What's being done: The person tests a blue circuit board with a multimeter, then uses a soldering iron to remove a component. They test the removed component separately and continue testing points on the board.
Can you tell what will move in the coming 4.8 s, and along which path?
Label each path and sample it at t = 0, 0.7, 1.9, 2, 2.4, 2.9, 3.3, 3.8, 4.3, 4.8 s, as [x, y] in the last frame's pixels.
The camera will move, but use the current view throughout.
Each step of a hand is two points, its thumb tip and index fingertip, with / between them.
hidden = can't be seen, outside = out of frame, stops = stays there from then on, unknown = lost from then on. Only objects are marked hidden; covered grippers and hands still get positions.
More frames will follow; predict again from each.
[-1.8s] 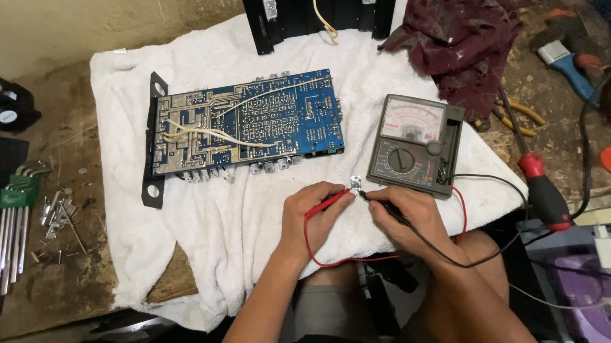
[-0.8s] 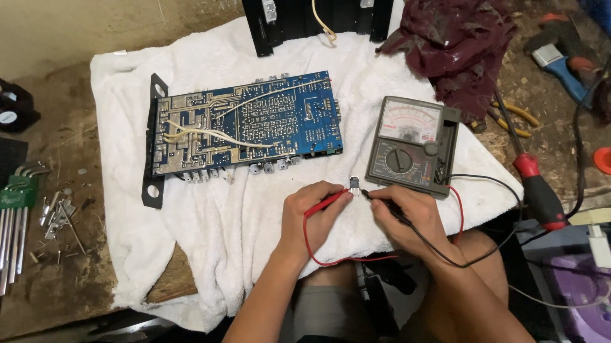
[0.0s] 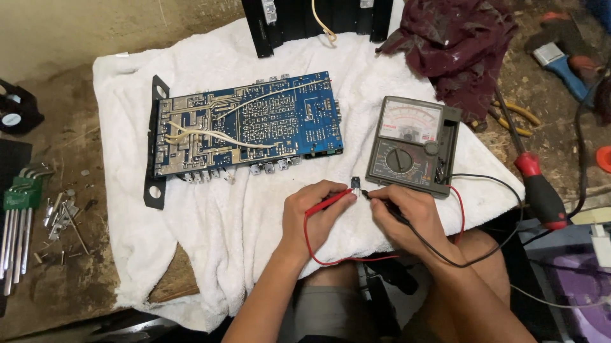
red multimeter probe: [327, 203] [329, 204] [328, 199] [328, 200] [328, 204] [332, 206] [333, 205] [221, 123] [210, 87] [216, 91]
black multimeter probe: [389, 208] [388, 207] [385, 208] [385, 209] [388, 206] [389, 202] [388, 202] [371, 146] [269, 71] [267, 82]
left hand: [355, 197]/[347, 190] [355, 196]/[349, 192] [354, 195]/[348, 190] [354, 195]/[348, 190] [356, 198]/[348, 192] [354, 202]/[351, 195] [354, 201]/[351, 194] [248, 113]/[246, 103] [223, 82]/[222, 74] [232, 91]/[227, 86]
right hand: [374, 198]/[370, 198] [373, 198]/[369, 198] [369, 200]/[365, 201] [372, 200]/[366, 200] [376, 198]/[369, 194] [376, 198]/[369, 194] [377, 198]/[370, 194] [362, 150]/[361, 133] [259, 73]/[256, 64] [257, 85]/[252, 80]

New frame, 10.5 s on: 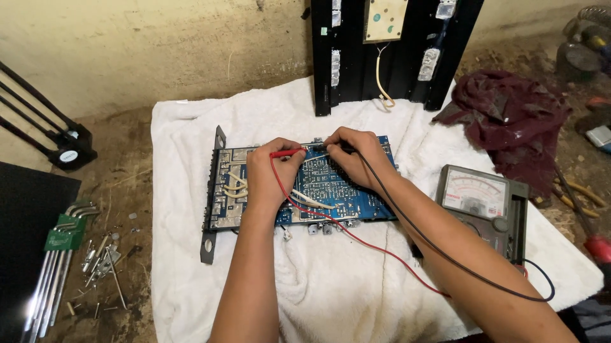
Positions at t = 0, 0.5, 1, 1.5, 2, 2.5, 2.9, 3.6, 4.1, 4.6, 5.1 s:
black multimeter probe: [342, 146] [357, 128] [348, 140] stops
right hand: [330, 149]/[327, 146] [345, 128]/[334, 123] [332, 141]/[327, 139] [331, 143]/[327, 141] [333, 144]/[329, 143] stops

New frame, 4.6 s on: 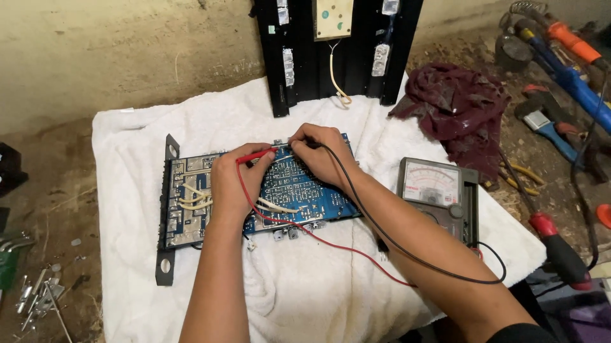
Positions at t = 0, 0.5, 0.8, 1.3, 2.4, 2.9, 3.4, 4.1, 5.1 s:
red multimeter probe: [255, 155] [254, 155] [255, 156] [254, 155] [253, 155] [245, 153] [228, 155] [374, 239] [374, 239]
black multimeter probe: [308, 142] [308, 143] [308, 142] [309, 143] [303, 147] [309, 143] [306, 140] [436, 274] [425, 268]
left hand: [271, 155]/[270, 147] [272, 156]/[271, 147] [271, 156]/[271, 147] [271, 156]/[270, 147] [270, 154]/[268, 146] [261, 150]/[259, 143] [248, 152]/[244, 149] [380, 249]/[387, 252] [380, 248]/[387, 249]
right hand: [295, 144]/[291, 145] [295, 143]/[291, 145] [295, 144]/[291, 145] [294, 144]/[289, 148] [290, 150]/[285, 149] [292, 144]/[287, 146] [289, 142]/[283, 138] [424, 264]/[420, 260] [408, 263]/[405, 258]

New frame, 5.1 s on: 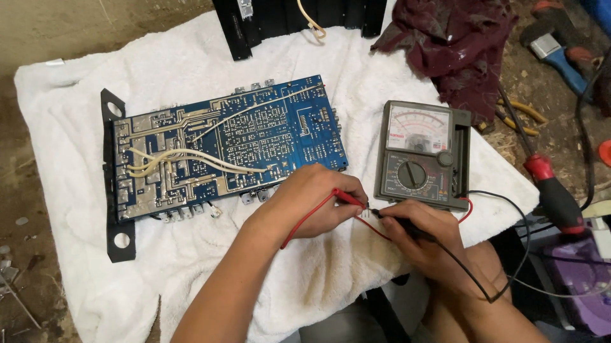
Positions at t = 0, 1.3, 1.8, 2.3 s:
red multimeter probe: [349, 198] [347, 195] [346, 195] [359, 213]
black multimeter probe: [405, 226] [402, 227] [401, 225] [429, 231]
left hand: [355, 207]/[364, 208] [360, 209]/[364, 204] [358, 208]/[363, 204] [385, 235]/[385, 219]
right hand: [386, 221]/[383, 216] [384, 227]/[379, 216] [382, 225]/[378, 216] [439, 247]/[420, 223]

